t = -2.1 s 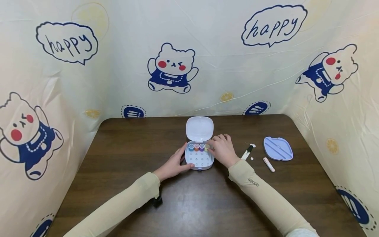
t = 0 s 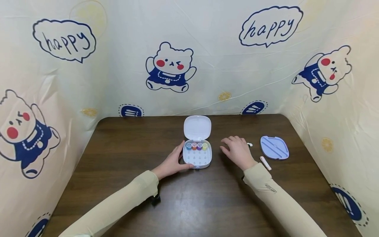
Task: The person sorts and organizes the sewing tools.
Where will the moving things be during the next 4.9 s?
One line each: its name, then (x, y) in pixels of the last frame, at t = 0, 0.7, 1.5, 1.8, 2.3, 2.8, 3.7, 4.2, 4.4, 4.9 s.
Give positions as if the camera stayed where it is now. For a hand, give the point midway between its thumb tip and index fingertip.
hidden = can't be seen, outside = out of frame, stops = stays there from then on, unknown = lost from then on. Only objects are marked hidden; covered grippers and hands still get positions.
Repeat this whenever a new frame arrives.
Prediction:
lavender plastic divider tray: (274, 147) (274, 147) (274, 147) (274, 147) (273, 147) (273, 147) (263, 145) (254, 147) (251, 148) (240, 148)
right hand: (216, 145) (241, 145) (266, 144) (269, 147) (269, 148) (269, 147) (259, 145) (251, 147) (248, 148) (237, 148)

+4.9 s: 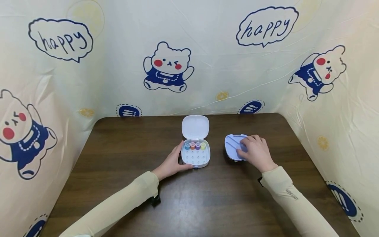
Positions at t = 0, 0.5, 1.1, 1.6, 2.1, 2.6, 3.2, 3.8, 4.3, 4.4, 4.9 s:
lavender plastic divider tray: (237, 147) (227, 147) (217, 148) (207, 150) (200, 151) (195, 151) stops
right hand: (235, 147) (224, 146) (213, 148) (204, 150) (197, 151) (193, 152) (192, 151) (191, 152) (191, 152) (192, 152) (204, 149)

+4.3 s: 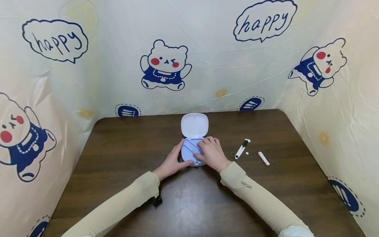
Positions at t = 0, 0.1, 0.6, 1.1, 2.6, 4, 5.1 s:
pale pink needle tube: (264, 158) (264, 158) (264, 158) (264, 158) (264, 158) (262, 159) (252, 158)
right hand: (191, 150) (191, 150) (203, 147) (214, 148) (254, 155) (260, 163) (251, 161)

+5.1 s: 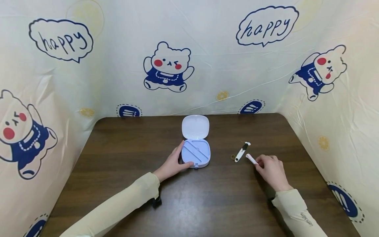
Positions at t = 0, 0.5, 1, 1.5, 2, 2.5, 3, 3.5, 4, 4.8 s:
pale pink needle tube: (252, 160) (246, 158) (232, 158) (218, 155) (209, 156) (199, 155) (193, 157) stops
right hand: (252, 164) (245, 162) (232, 163) (218, 159) (208, 159) (198, 159) (191, 161) (190, 160) (191, 160) (198, 157)

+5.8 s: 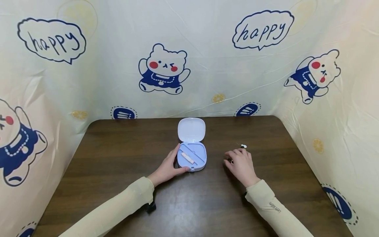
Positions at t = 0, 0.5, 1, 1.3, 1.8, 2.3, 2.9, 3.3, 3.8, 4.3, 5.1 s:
brass thimble ring: (229, 160) (229, 160) (229, 160) (228, 160) (225, 160) (222, 160) (214, 160) (208, 159) (206, 160) (200, 163) (186, 161)
right hand: (220, 159) (223, 160) (224, 160) (224, 160) (221, 161) (217, 160) (209, 160) (202, 160) (201, 162) (194, 164) (180, 163)

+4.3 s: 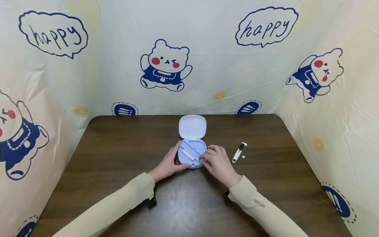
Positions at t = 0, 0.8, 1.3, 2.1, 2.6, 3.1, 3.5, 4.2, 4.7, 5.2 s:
brass thimble ring: (201, 160) (186, 158) stops
right hand: (195, 161) (181, 160) (178, 160) (182, 158) (194, 157) (210, 156) (222, 156) (231, 160) stops

